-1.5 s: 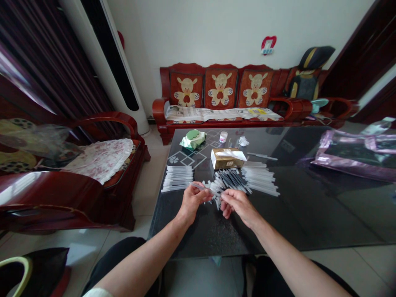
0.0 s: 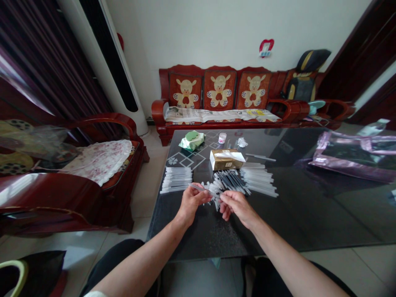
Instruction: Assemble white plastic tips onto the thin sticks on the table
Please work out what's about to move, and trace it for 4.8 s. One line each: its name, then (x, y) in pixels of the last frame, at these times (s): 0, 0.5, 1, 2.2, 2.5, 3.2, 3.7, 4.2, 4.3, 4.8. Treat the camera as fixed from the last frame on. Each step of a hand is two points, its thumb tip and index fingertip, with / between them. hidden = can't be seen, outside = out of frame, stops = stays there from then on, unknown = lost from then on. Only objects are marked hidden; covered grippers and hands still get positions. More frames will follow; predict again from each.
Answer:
translucent white pen barrel: (202, 190) (202, 190) (203, 189) (202, 193) (205, 197) (214, 214) (215, 211) stops
left hand: (208, 191)/(203, 188) (208, 191)/(203, 188) (208, 191)/(203, 186) (204, 187)/(208, 192) (208, 192)/(212, 195) (222, 208)/(226, 211) (221, 206)/(225, 209) (219, 204)/(221, 211) (219, 204)/(221, 212) (220, 206)/(222, 217)
right hand: (220, 195)/(220, 201) (221, 194)/(219, 202) (221, 195)/(220, 201) (224, 212)/(225, 212) (228, 206)/(230, 209) (236, 189)/(235, 189) (232, 193)/(232, 192) (230, 196)/(226, 194) (230, 197)/(227, 196) (231, 202)/(228, 203)

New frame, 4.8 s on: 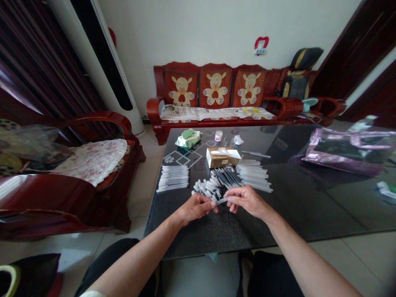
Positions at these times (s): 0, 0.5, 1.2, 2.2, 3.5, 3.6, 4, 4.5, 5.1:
translucent white pen barrel: (210, 205) (211, 205) (213, 205) (213, 208) (187, 192) (183, 186) (174, 189) (173, 193) (176, 194)
translucent pen cap: (223, 200) (222, 199) (222, 200) (222, 203) (194, 186) (191, 180) (186, 188) (180, 198) (184, 191)
left hand: (217, 203)/(218, 213) (217, 200)/(217, 212) (218, 202)/(219, 212) (219, 205)/(220, 217) (196, 191)/(199, 192) (188, 188)/(190, 188) (179, 190)/(180, 187) (169, 187)/(166, 183) (169, 196)/(168, 196)
right hand: (228, 198)/(224, 199) (226, 193)/(226, 199) (226, 192)/(228, 203) (224, 201)/(225, 206) (233, 185)/(231, 193) (231, 187)/(229, 195) (228, 189)/(227, 197) (223, 191)/(223, 198) (229, 189)/(228, 195)

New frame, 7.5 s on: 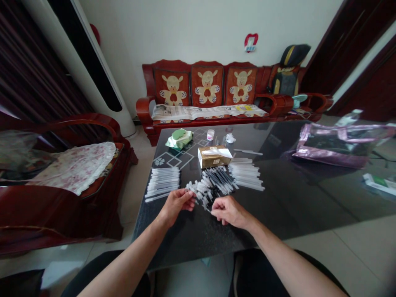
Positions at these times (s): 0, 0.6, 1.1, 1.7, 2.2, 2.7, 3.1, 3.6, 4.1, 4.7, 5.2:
thin pen refill: (204, 207) (199, 196) (197, 195) (196, 194) (199, 217) (196, 222) (195, 206) (195, 200) (194, 208) hidden hidden
translucent white pen barrel: hidden hidden hidden (246, 184) (221, 184) (220, 181) (216, 184) (213, 187) (209, 192) (198, 216) (192, 197)
left hand: (194, 192)/(196, 197) (194, 193)/(193, 192) (192, 189)/(191, 192) (192, 189)/(190, 192) (204, 197)/(207, 205) (207, 201)/(212, 211) (201, 196)/(206, 199) (203, 203)/(201, 197) (181, 184)/(193, 188) (198, 194)/(200, 201) (186, 185)/(187, 190)
right hand: (215, 211)/(216, 213) (233, 191)/(234, 191) (240, 185)/(240, 187) (254, 186)/(253, 186) (220, 184)/(220, 188) (219, 181)/(219, 183) (213, 185)/(214, 188) (211, 188)/(212, 192) (206, 192)/(206, 194) (195, 208)/(195, 215) (233, 190)/(236, 194)

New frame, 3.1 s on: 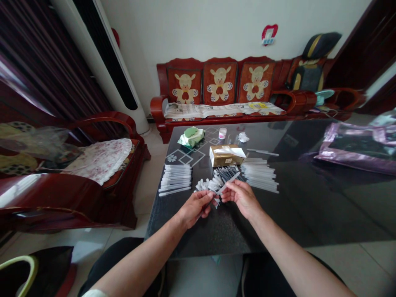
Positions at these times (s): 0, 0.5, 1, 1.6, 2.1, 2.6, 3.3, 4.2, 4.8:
translucent white pen barrel: (228, 183) (226, 186) (220, 190) (210, 213) (203, 194) (204, 193) (207, 191) stops
small pen tip: hidden hidden hidden hidden (245, 191) (243, 193) (230, 193) (219, 194) (219, 194)
left hand: (213, 194)/(218, 197) (215, 201)/(212, 195) (194, 181)/(205, 185) (210, 192)/(212, 198) (197, 182)/(198, 187) stops
right hand: (226, 184)/(226, 187) (223, 187)/(223, 191) (217, 190)/(217, 193) (207, 206)/(207, 212) (246, 191)/(248, 194) (242, 194)/(244, 195) (229, 193)/(228, 192) (223, 194)/(223, 191) (221, 194)/(221, 192)

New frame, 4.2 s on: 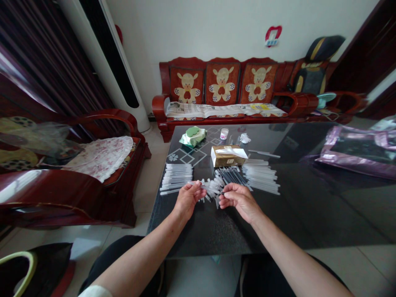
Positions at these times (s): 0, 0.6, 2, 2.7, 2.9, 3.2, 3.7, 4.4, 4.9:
translucent white pen barrel: (207, 190) (207, 190) (206, 188) (205, 188) (206, 188) (206, 188) (198, 185) (206, 199) (208, 202)
left hand: (201, 182)/(200, 184) (202, 183)/(201, 185) (202, 183)/(202, 184) (202, 183)/(201, 185) (202, 183)/(201, 185) (202, 183)/(201, 184) (194, 178)/(195, 181) (207, 188)/(210, 195) (211, 191)/(214, 198)
right hand: (225, 194)/(225, 192) (224, 194)/(223, 192) (223, 187)/(221, 197) (221, 193)/(222, 194) (223, 188)/(222, 197) (223, 189)/(222, 196) (239, 181)/(238, 184) (240, 190)/(237, 191) (236, 188)/(233, 185)

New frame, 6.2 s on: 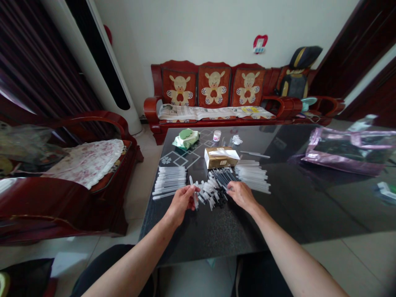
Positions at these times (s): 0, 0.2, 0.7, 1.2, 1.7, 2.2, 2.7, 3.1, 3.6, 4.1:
translucent white pen barrel: (194, 191) (193, 191) (195, 194) (199, 201) (202, 206) (194, 194) (201, 207) stops
translucent pen cap: hidden hidden hidden hidden hidden (221, 188) (219, 185) (214, 192) (212, 194) (212, 197)
left hand: (197, 185)/(200, 191) (196, 185)/(200, 191) (199, 188)/(203, 194) (203, 194)/(206, 200) (207, 199)/(209, 206) (198, 190)/(201, 195) (207, 198)/(209, 204) (210, 201)/(214, 207) (208, 200)/(212, 208) (209, 202)/(212, 210)
right hand: (229, 191)/(227, 190) (228, 191)/(228, 190) (222, 191)/(221, 192) (214, 180)/(212, 178) (216, 180)/(215, 184) (222, 188)/(220, 189) (218, 183)/(219, 186) (220, 183)/(219, 184) (215, 188)/(215, 189) (216, 191)/(216, 195)

